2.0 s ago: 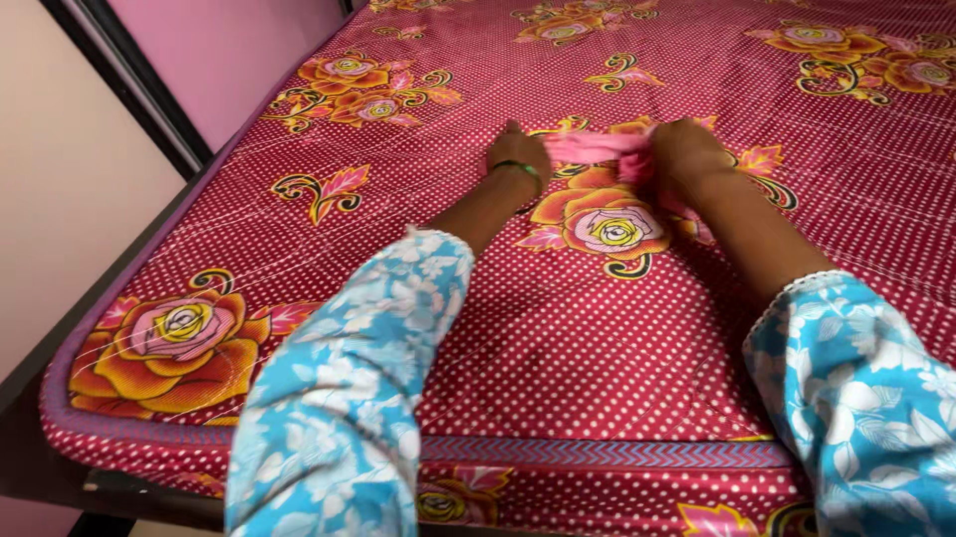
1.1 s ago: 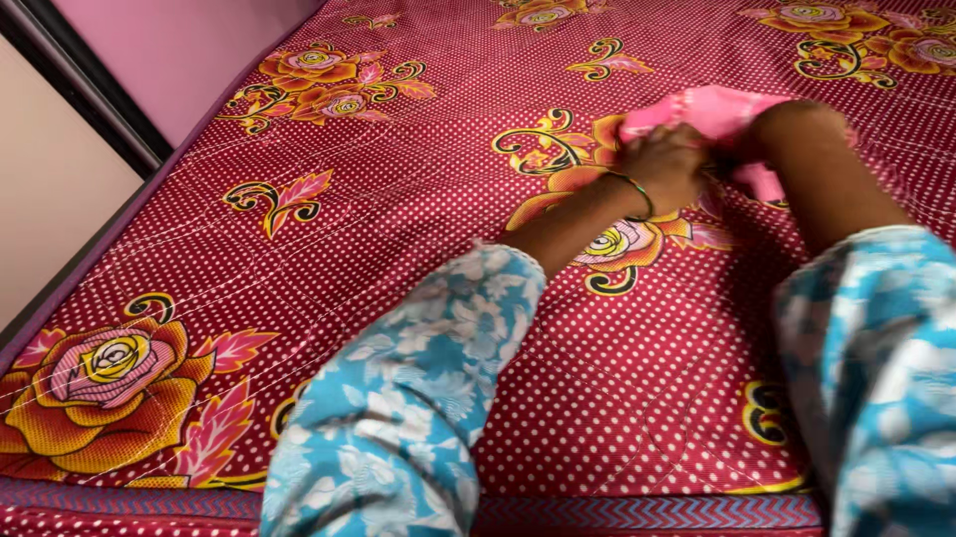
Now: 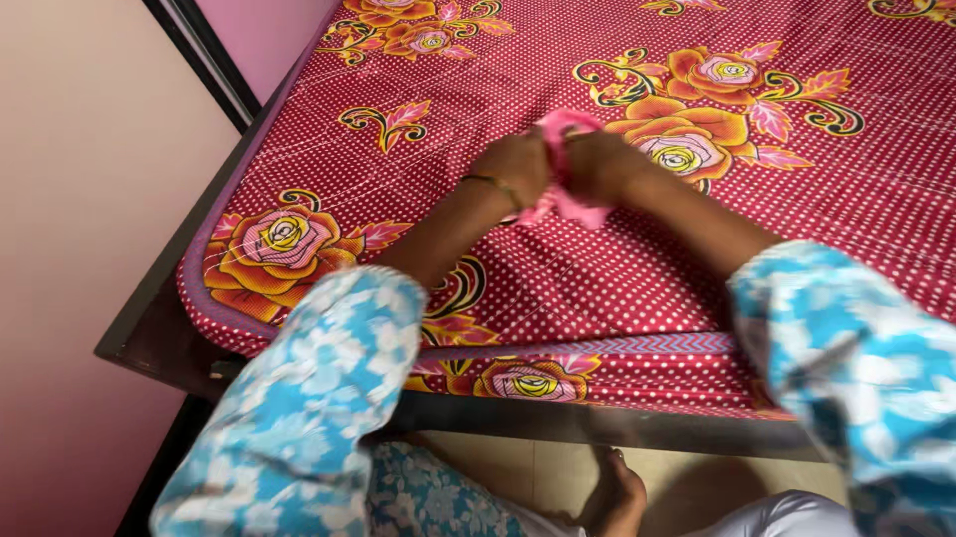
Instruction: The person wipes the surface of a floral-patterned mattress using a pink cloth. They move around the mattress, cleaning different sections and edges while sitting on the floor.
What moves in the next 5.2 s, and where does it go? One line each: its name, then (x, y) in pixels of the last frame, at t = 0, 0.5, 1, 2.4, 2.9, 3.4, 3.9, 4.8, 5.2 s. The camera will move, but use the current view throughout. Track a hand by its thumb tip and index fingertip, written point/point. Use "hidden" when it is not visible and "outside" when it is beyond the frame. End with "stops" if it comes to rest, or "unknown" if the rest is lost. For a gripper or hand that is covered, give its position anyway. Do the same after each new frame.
pink cloth with checkered border: (562, 161) (678, 169) (651, 173) (365, 169) (675, 132) outside (414, 146) (757, 141) (522, 195)
left hand: (547, 166)/(542, 155) (671, 224)/(660, 167) (662, 176)/(661, 165) (366, 186)/(362, 172) (689, 166)/(683, 170) outside (405, 181)/(404, 161) (759, 223)/(794, 171) (500, 273)/(510, 220)
right hand: (574, 201)/(584, 194) (681, 227)/(699, 219) (649, 262)/(654, 259) (393, 214)/(378, 194) (697, 191)/(696, 180) (942, 177)/(954, 162) (420, 198)/(420, 169) (731, 255)/(770, 254) (524, 277)/(527, 237)

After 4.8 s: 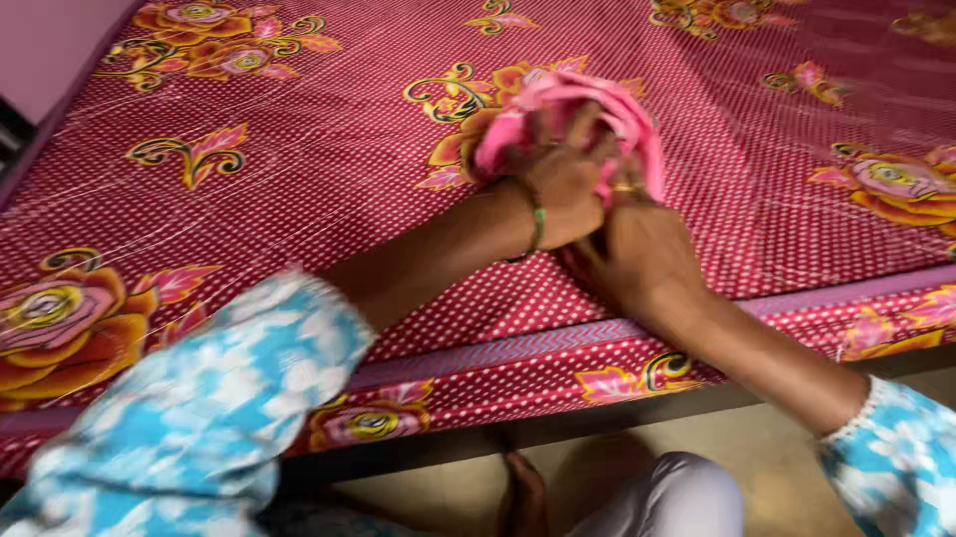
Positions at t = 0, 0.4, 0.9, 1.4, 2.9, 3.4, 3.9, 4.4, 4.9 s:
pink cloth with checkered border: (577, 131) (360, 206) (785, 192) (475, 274) (222, 425) (358, 342) (689, 172) (274, 155) (556, 101)
left hand: (593, 207)/(615, 156) (350, 292)/(356, 233) (741, 255)/(766, 212) (474, 269)/(459, 241) (251, 473)/(226, 429) (331, 382)/(321, 318) (672, 246)/(679, 192) (275, 204)/(253, 173) (557, 144)/(557, 123)
right hand: (570, 241)/(604, 234) (374, 292)/(373, 249) (715, 281)/(756, 296) (468, 300)/(471, 263) (236, 465)/(193, 399) (388, 383)/(350, 328) (680, 201)/(692, 164) (282, 212)/(271, 154) (563, 161)/(590, 164)

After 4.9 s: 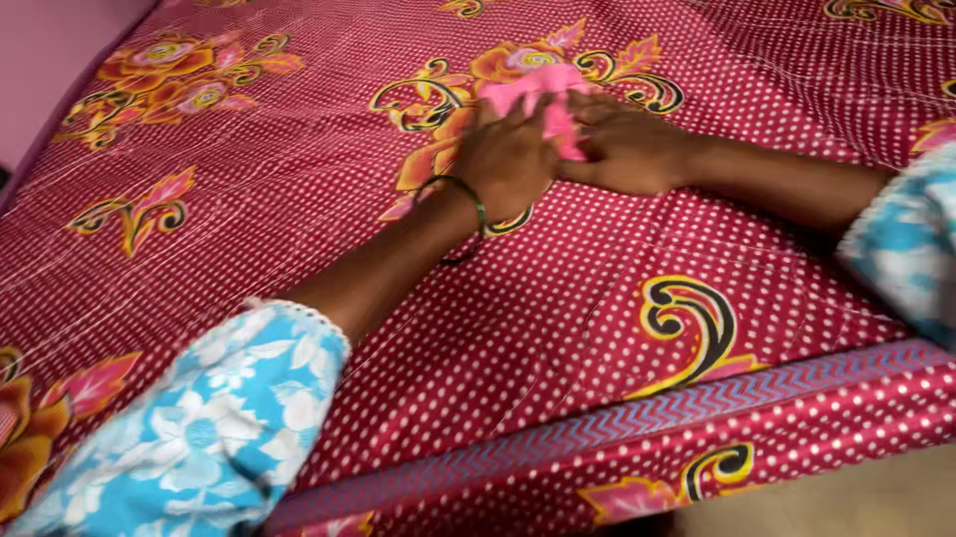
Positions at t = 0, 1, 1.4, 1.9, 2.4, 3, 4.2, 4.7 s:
pink cloth with checkered border: (544, 101) (903, 69) outside (715, 49) outside outside outside (762, 315)
left hand: (550, 153)/(549, 128) (844, 137)/(854, 100) (681, 21)/outside (705, 97)/(695, 46) (811, 17)/outside outside outside (757, 316)/(735, 271)
right hand: (560, 172)/(597, 169) (884, 117)/(879, 136) (677, 28)/(685, 65) (704, 127)/(706, 131) (759, 52)/(744, 76) outside outside (750, 421)/(762, 405)

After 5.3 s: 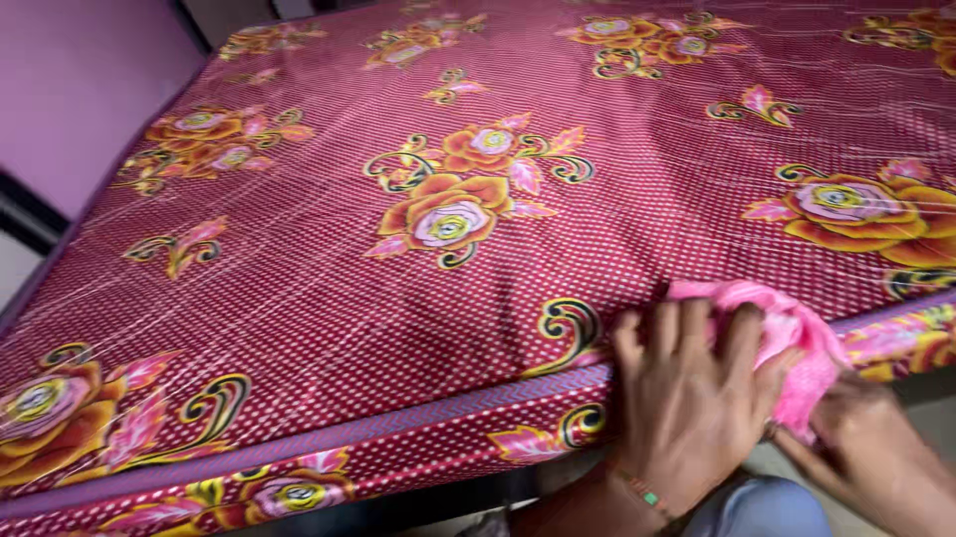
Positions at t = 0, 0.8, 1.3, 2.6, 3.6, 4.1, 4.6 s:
pink cloth with checkered border: (765, 346) (150, 467) (469, 397) (525, 184) (208, 304) (380, 178) (622, 126)
left hand: (787, 360)/(738, 330) (103, 466)/(96, 474) (441, 380)/(429, 376) (523, 229)/(512, 207) (189, 339)/(148, 310) (384, 225)/(365, 163) (606, 154)/(610, 114)
right hand: (761, 419)/(768, 391) (139, 523)/(129, 482) (481, 433)/(471, 385) (557, 228)/(545, 217) (197, 319)/(201, 299) (402, 202)/(395, 203) (620, 157)/(620, 148)

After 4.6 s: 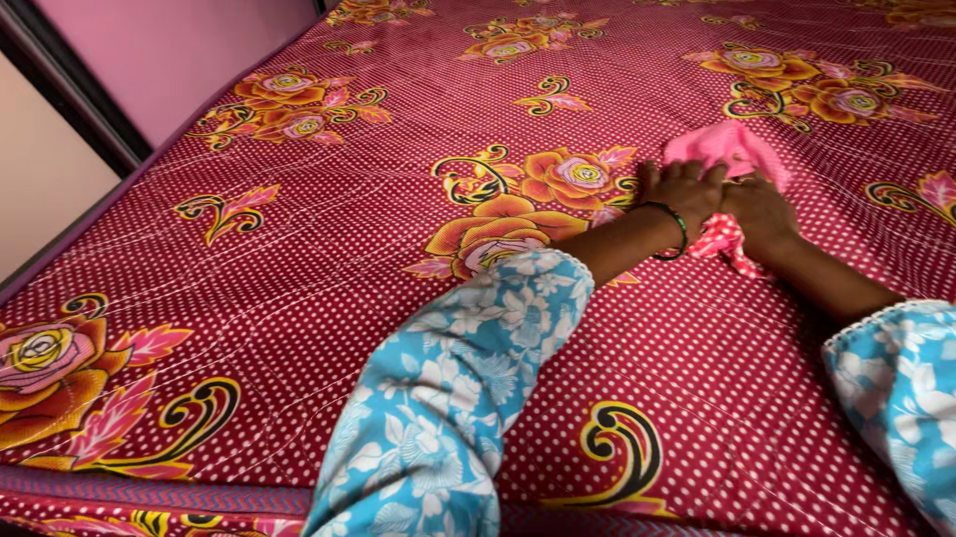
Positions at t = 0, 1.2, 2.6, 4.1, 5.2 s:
pink cloth with checkered border: (726, 182) (942, 236) (816, 162) (898, 289) (678, 243)
left hand: (700, 212)/(716, 168) (600, 328)/(644, 288) (866, 176)/(834, 160) (854, 288)/(863, 269) (636, 239)/(643, 219)
right hand: (713, 216)/(716, 204) (858, 245)/(868, 229) (771, 157)/(766, 140) (849, 285)/(894, 255) (661, 238)/(673, 195)

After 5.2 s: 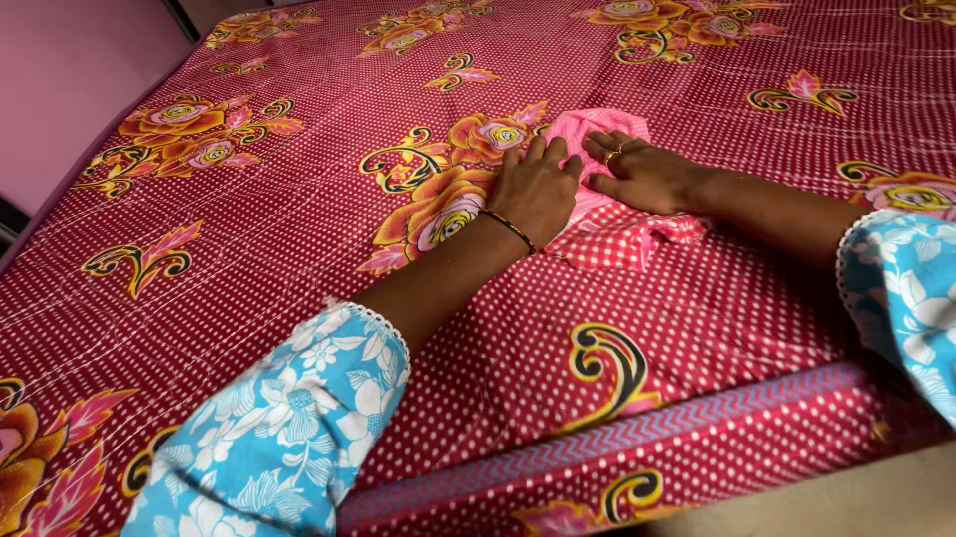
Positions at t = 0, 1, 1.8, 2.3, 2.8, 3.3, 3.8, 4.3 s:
pink cloth with checkered border: (605, 182) (588, 158) (471, 197) (584, 153) (488, 125) (530, 131) (646, 92) (815, 133)
left hand: (567, 186)/(568, 167) (589, 175)/(569, 162) (459, 179)/(435, 173) (574, 141)/(570, 136) (499, 101)/(466, 100) (517, 127)/(506, 117) (635, 92)/(629, 83) (799, 133)/(792, 121)
right hand: (589, 182)/(589, 141) (598, 179)/(591, 144) (468, 187)/(446, 170) (582, 160)/(572, 141) (497, 121)/(477, 106) (523, 138)/(511, 113) (638, 104)/(634, 80) (804, 155)/(804, 115)

